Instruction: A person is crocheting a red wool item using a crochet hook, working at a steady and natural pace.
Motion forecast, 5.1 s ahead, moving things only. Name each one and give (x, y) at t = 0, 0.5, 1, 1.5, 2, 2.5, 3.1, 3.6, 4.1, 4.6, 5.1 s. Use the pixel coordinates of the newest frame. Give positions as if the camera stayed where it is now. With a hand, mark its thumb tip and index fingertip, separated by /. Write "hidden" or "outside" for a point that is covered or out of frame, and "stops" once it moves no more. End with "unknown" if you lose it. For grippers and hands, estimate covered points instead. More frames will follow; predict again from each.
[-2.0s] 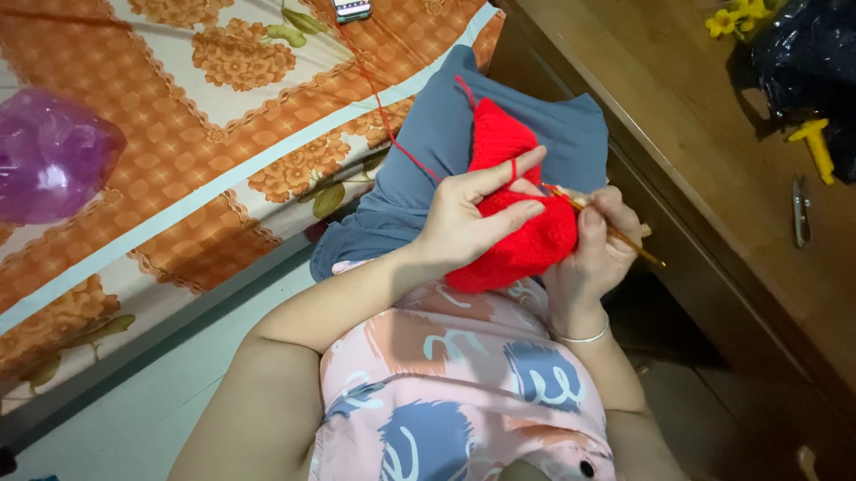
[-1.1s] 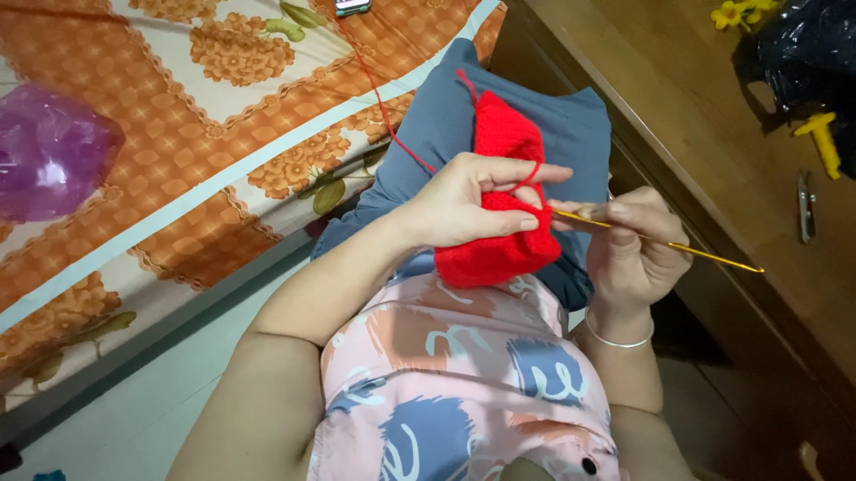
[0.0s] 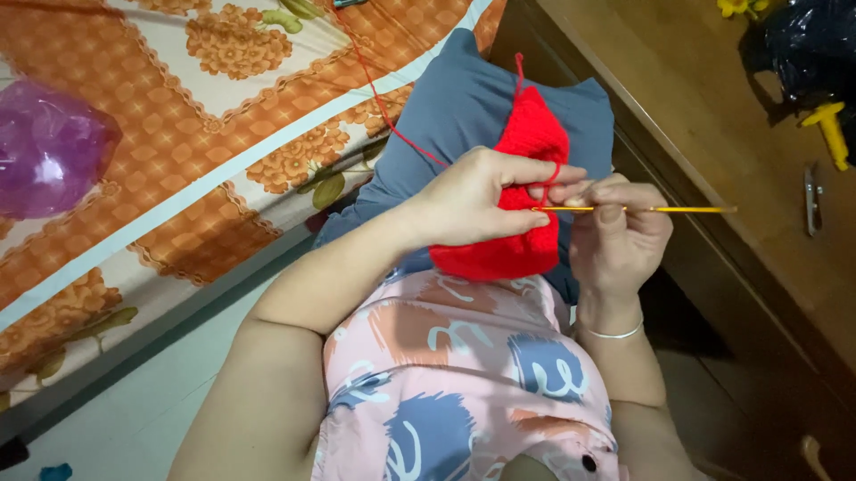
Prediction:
golden crochet hook: (631, 208) (627, 201) (636, 193) (648, 209) (586, 260) (607, 265) (619, 214) (616, 225) (613, 221) (600, 230) (602, 205)
left hand: (549, 229)/(580, 172) (562, 228)/(573, 168) (534, 212)/(565, 168) (533, 210)/(563, 169) (539, 202)/(553, 150) (530, 196)/(554, 153) (542, 204)/(569, 172) (543, 203)/(568, 168) (527, 182)/(556, 146) (545, 207)/(554, 137) (530, 215)/(549, 204)
right hand: (606, 203)/(599, 197) (617, 196)/(607, 186) (629, 190)/(619, 176) (630, 201)/(619, 192) (550, 210)/(548, 217) (576, 229)/(567, 235) (622, 212)/(610, 198) (593, 212)/(585, 199) (599, 212)/(583, 200) (571, 216)/(574, 212) (589, 194)/(585, 175)

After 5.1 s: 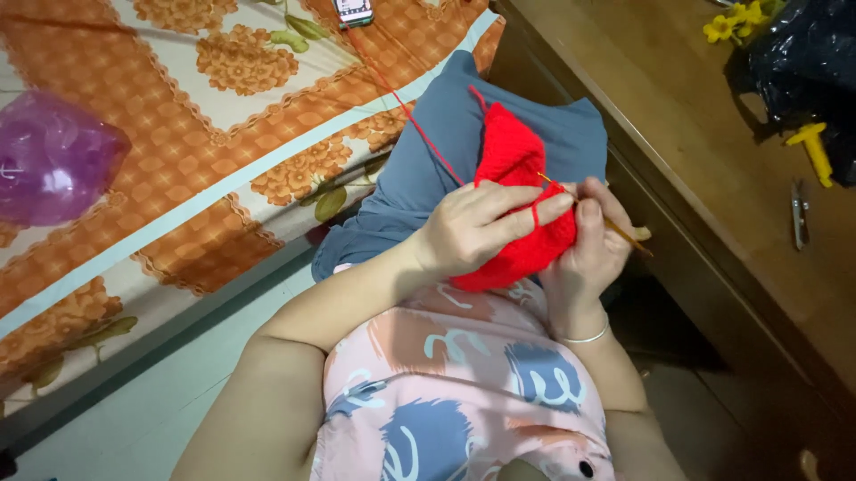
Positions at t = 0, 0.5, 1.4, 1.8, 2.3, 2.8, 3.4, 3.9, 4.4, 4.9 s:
red crocheted wool piece: (516, 203) (510, 211) (505, 214) (509, 208) (472, 192) (480, 187) (502, 205) (501, 205) (504, 204) (515, 186)
golden crochet hook: (597, 215) (598, 219) (648, 239) (655, 259) (612, 262) (621, 258) (652, 247) (646, 262) (638, 206) (597, 219)
left hand: (528, 223)/(546, 213) (549, 223)/(544, 148) (538, 237)/(564, 160) (549, 230)/(598, 162) (558, 249)/(568, 181) (546, 240)/(554, 173) (533, 242)/(570, 189) (524, 245)/(571, 193) (529, 244)/(577, 194) (544, 227)/(572, 182)
right hand: (584, 205)/(580, 186) (591, 216)/(592, 199) (626, 228)/(607, 217) (628, 233)/(611, 228) (586, 244)/(578, 240) (601, 246)/(593, 232) (629, 242)/(606, 228) (602, 243)/(584, 237) (629, 202)/(620, 199) (588, 216)/(583, 213)

